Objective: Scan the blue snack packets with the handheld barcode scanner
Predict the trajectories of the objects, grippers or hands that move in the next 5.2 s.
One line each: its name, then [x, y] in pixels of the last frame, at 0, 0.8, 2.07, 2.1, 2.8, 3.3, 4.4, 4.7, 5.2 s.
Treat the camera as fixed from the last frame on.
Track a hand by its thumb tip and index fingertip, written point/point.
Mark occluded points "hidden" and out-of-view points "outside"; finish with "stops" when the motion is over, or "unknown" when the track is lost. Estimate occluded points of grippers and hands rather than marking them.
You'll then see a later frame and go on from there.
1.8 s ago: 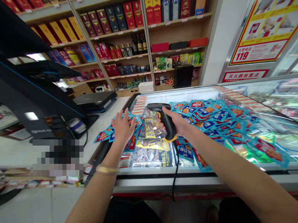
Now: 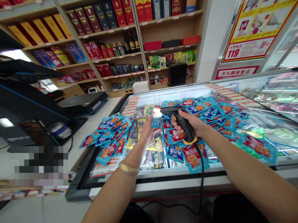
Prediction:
black and yellow barcode scanner: [182, 121] [166, 119] [193, 112] [194, 112] [186, 120] [185, 120] [169, 115] [193, 110] [193, 110]
blue snack packet: [157, 117] [121, 121] hidden hidden hidden hidden hidden hidden hidden
blue snack packet: hidden hidden [173, 126] [170, 123] [158, 117] [158, 116] hidden hidden hidden
left hand: [151, 113]/[159, 118] [126, 120]/[124, 115] [175, 132]/[172, 121] [173, 128]/[170, 120] [153, 114]/[162, 118] [154, 114]/[161, 117] [124, 116]/[118, 108] [174, 132]/[173, 123] [179, 141]/[177, 126]
right hand: [176, 110]/[174, 119] [160, 108]/[157, 115] [190, 101]/[185, 107] [191, 100]/[185, 107] [180, 110]/[176, 118] [179, 109]/[176, 118] [164, 104]/[160, 113] [191, 98]/[186, 106] [190, 98]/[185, 106]

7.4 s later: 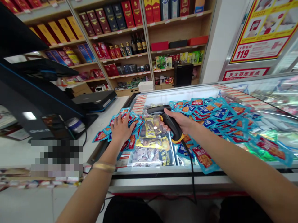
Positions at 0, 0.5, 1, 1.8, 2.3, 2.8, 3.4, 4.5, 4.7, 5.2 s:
black and yellow barcode scanner: [169, 120] [182, 116] [205, 114] [201, 118] [197, 122] [196, 121] [169, 121] [206, 117] [206, 119] [203, 122]
blue snack packet with red label: [181, 137] [181, 137] [183, 136] [168, 117] [167, 117] [166, 115] [124, 121] hidden hidden hidden
blue snack packet with navy label: [185, 151] [185, 151] [185, 151] [185, 151] [185, 151] [185, 151] [185, 151] [182, 144] [176, 135] [161, 123]
left hand: [134, 123]/[128, 114] [138, 119]/[131, 108] [186, 144]/[183, 131] [164, 111]/[170, 116] [161, 112]/[169, 116] [161, 111]/[167, 115] [128, 124]/[124, 115] [185, 160]/[184, 135] [180, 147]/[176, 127] [160, 121]/[163, 119]
right hand: [162, 109]/[160, 119] [176, 103]/[173, 113] [200, 101]/[194, 109] [195, 105]/[191, 115] [190, 110]/[185, 119] [191, 110]/[186, 119] [162, 111]/[158, 119] [202, 105]/[197, 114] [202, 106]/[197, 115] [198, 109]/[194, 119]

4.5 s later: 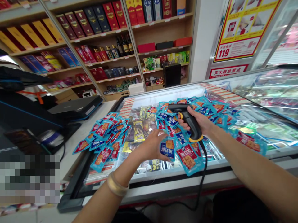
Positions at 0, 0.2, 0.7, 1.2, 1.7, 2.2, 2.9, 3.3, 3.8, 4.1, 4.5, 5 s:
black and yellow barcode scanner: [189, 118] [188, 120] [186, 123] [182, 127] [182, 126] [165, 123] [191, 114] [200, 113] [199, 115] [197, 118] [196, 122] [195, 124]
blue snack packet with navy label: [168, 148] [161, 139] [145, 128] [146, 128] [146, 128] [109, 131] hidden hidden hidden hidden hidden hidden
blue snack packet: hidden hidden hidden hidden hidden hidden hidden [165, 111] [164, 110] [156, 116] stops
left hand: [171, 164]/[170, 137] [166, 150]/[162, 130] [145, 126]/[149, 124] [140, 119]/[152, 122] [142, 119]/[152, 122] [117, 132]/[112, 122] [127, 127]/[120, 116] [170, 114]/[164, 105] [167, 114]/[170, 114] [153, 115]/[158, 115] [150, 114]/[157, 111] [149, 114]/[157, 110]
right hand: [184, 106]/[180, 115] [184, 107]/[180, 117] [180, 111]/[177, 121] [176, 115]/[174, 126] [176, 115]/[173, 126] [159, 111]/[154, 121] [187, 102]/[181, 111] [198, 101]/[191, 110] [197, 103]/[190, 111] [193, 106]/[187, 114] [190, 110]/[185, 118] [188, 113]/[185, 122]

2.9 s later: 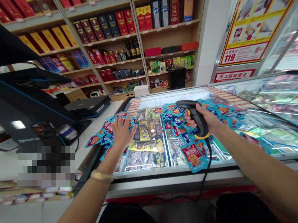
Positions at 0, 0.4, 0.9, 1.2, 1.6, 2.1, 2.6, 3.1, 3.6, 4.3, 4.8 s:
black and yellow barcode scanner: [197, 115] [205, 114] [204, 116] [203, 119] [202, 123] [200, 125] [186, 118] [177, 118] [198, 114] [195, 117] [190, 123]
blue snack packet: hidden [171, 111] [170, 111] [163, 116] [164, 115] [164, 114] [129, 108] hidden hidden hidden hidden
blue snack packet with navy label: hidden hidden hidden hidden hidden hidden hidden hidden [174, 122] [159, 116] [155, 115]
left hand: [135, 125]/[129, 115] [176, 115]/[170, 106] [173, 115]/[175, 114] [159, 115]/[164, 115] [157, 114]/[163, 111] [156, 113]/[164, 111] [131, 112]/[129, 105] [127, 123]/[121, 116] [175, 129]/[173, 112] [158, 112]/[162, 113] [148, 112]/[158, 112]
right hand: [193, 103]/[188, 112] [204, 103]/[197, 111] [203, 104]/[195, 112] [199, 107]/[192, 114] [196, 111]/[190, 119] [194, 113]/[190, 122] [180, 105]/[175, 115] [172, 107]/[167, 115] [195, 101]/[189, 110] [190, 105]/[185, 113] [184, 113]/[180, 122]

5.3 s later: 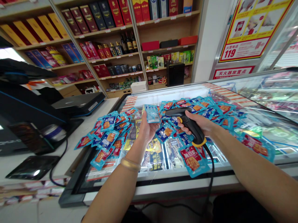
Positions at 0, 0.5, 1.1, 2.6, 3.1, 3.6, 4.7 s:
black and yellow barcode scanner: [189, 123] [182, 121] [173, 120] [188, 126] [188, 125] [187, 121] [200, 111]
blue snack packet with navy label: [152, 114] [115, 113] [106, 122] hidden hidden hidden hidden
blue snack packet with navy label: [165, 132] [165, 132] [165, 132] [151, 118] [156, 120] [136, 115] hidden
left hand: [145, 110]/[156, 111] [119, 113]/[115, 108] [107, 119]/[101, 114] [144, 113]/[155, 115] [151, 116]/[160, 117] [142, 116]/[139, 110] [155, 118]/[152, 108]
right hand: [182, 111]/[180, 121] [174, 108]/[170, 117] [167, 107]/[163, 117] [182, 115]/[179, 126] [184, 113]/[178, 123] [181, 109]/[178, 119] [196, 98]/[189, 108]

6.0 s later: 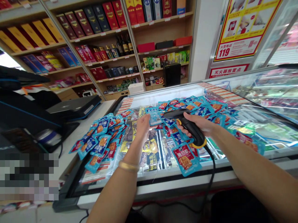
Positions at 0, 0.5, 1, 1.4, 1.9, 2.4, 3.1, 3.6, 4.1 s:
black and yellow barcode scanner: [189, 125] [189, 125] [176, 122] [173, 121] [189, 112] [191, 113] [189, 115] [186, 120] [185, 118]
blue snack packet: [154, 117] [152, 116] [122, 124] [122, 131] hidden hidden [124, 135] stops
blue snack packet with red label: [162, 106] [162, 106] [162, 106] [162, 106] [151, 110] [156, 114] [148, 111] [158, 116] [149, 113]
left hand: [151, 113]/[154, 115] [149, 113]/[153, 116] [126, 130]/[131, 123] [126, 134]/[129, 126] [149, 116]/[151, 105] [150, 119]/[158, 112] [150, 114]/[150, 113] [157, 118]/[159, 119] [147, 117]/[148, 109]
right hand: [180, 113]/[176, 123] [181, 113]/[177, 122] [167, 110]/[164, 120] [166, 109]/[161, 118] [184, 101]/[179, 109] [186, 100]/[180, 110] [184, 102]/[179, 112] [179, 108]/[177, 118] [179, 105]/[175, 115]

